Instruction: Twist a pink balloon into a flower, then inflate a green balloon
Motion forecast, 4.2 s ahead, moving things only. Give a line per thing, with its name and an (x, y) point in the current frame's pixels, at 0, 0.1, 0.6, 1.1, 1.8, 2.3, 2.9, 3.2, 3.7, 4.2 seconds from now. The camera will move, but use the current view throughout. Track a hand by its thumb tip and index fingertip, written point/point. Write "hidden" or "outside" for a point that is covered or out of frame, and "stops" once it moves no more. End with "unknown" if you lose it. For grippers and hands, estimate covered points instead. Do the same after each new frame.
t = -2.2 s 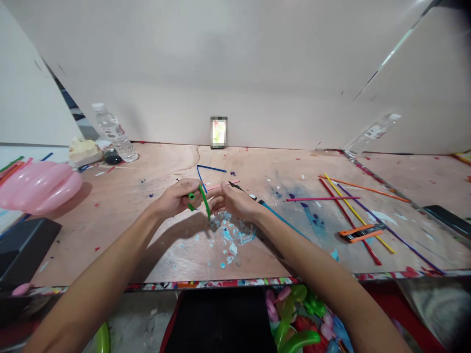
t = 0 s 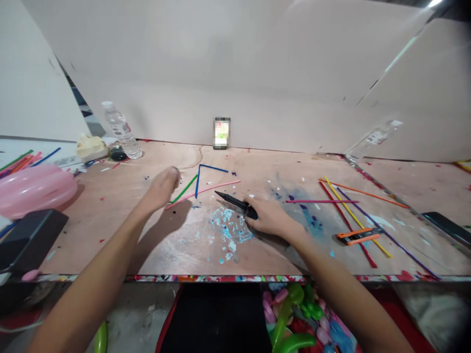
long green balloon: (197, 179) (196, 178) (194, 178) (192, 178) (197, 181) (190, 174) (201, 192) (199, 192) (198, 187) (208, 162)
blue and black hand pump: (258, 215) (272, 209) (264, 208) (260, 209) (209, 221) (211, 225) (210, 228) (209, 228) (207, 228) (205, 233)
right hand: (247, 218)/(244, 207) (248, 213)/(243, 203) (236, 207)/(235, 199) (233, 209)/(227, 205) (227, 158)/(224, 157) (226, 152)/(219, 155) (221, 154)/(218, 158) (221, 154)/(217, 158) (220, 167)/(217, 173) (220, 169)/(217, 176)

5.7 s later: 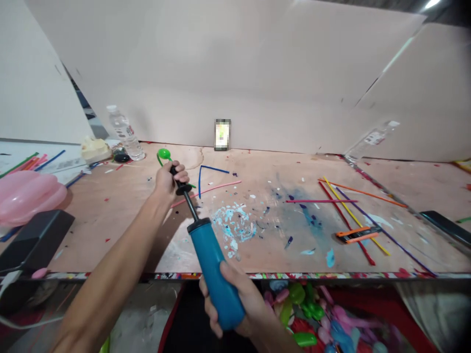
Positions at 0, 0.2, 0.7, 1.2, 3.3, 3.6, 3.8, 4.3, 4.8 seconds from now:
long green balloon: (164, 156) (163, 149) (160, 137) (157, 125) (151, 84) (229, 112) (288, 105) (336, 171) (302, 194)
blue and black hand pump: (210, 255) (204, 243) (191, 255) (195, 249) (278, 212) (298, 207) (290, 200) stops
right hand: (221, 260)/(206, 260) (214, 251)/(201, 253) (203, 256)/(189, 257) (204, 257)/(190, 251) (251, 205)/(255, 199) (261, 205)/(270, 182) (246, 222)/(241, 204) (236, 216)/(236, 206) (225, 223)/(231, 221)

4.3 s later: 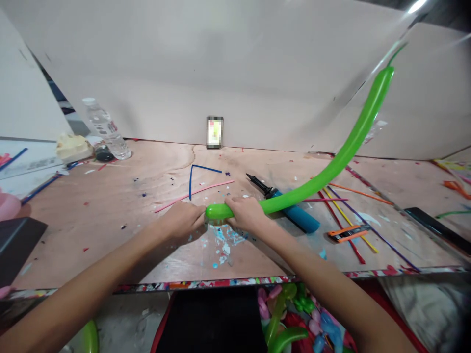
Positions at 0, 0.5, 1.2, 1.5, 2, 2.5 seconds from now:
long green balloon: (331, 172) (297, 197) (309, 211) (334, 220) (267, 243) (348, 256)
left hand: (206, 215)/(200, 221) (197, 192)/(212, 194) (188, 159)/(185, 168) (177, 158)/(177, 164) (185, 150)/(182, 160) (171, 157)/(175, 163)
right hand: (229, 218)/(228, 207) (216, 228)/(223, 225) (199, 202)/(204, 203) (202, 187)/(203, 175) (195, 212)/(204, 215) (203, 189)/(204, 184)

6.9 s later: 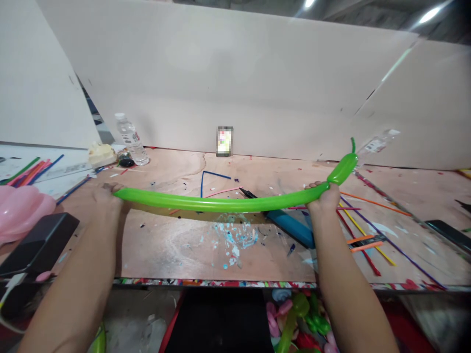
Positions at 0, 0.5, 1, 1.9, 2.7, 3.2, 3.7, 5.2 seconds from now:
long green balloon: (235, 205) (236, 201) (227, 190) (278, 254) (342, 230) (301, 242) (348, 205) (338, 199)

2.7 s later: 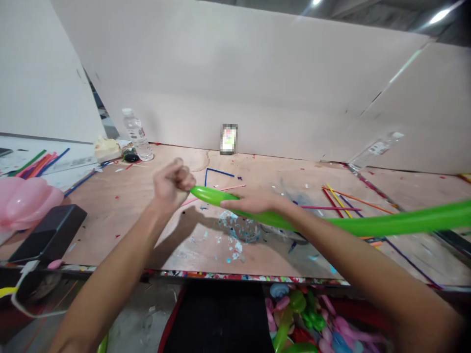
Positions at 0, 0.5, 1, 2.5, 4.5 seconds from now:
long green balloon: (346, 227) (304, 238) (352, 204) (342, 198) (342, 221)
left hand: (188, 165)/(175, 175) (217, 215)/(211, 199) (222, 207)/(215, 211) (228, 218)/(220, 222) unknown
right hand: (220, 205)/(222, 204) (228, 205)/(234, 218) (229, 206)/(228, 202) (231, 218)/(227, 214) (226, 225)/(221, 215)

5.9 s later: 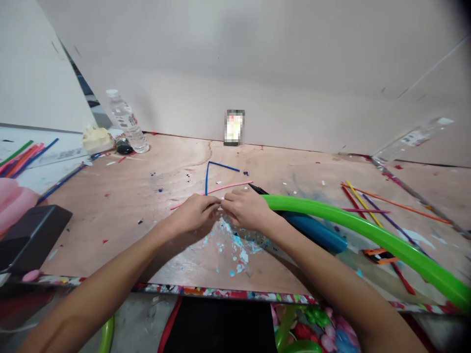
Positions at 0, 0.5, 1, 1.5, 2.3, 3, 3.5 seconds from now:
long green balloon: (357, 226) (370, 233) (368, 236) (365, 243) (356, 272) (350, 271) (365, 283)
left hand: (220, 210)/(223, 215) (222, 215)/(220, 221) (215, 194)/(225, 187) (212, 202)/(222, 188) (212, 209)/(220, 196) (216, 208)/(220, 215) (218, 215)/(218, 225)
right hand: (225, 210)/(226, 209) (230, 207)/(231, 209) (227, 197)/(226, 202) (219, 197)/(220, 198) (221, 199)/(219, 202) (224, 206)/(225, 213) (220, 213)/(222, 212)

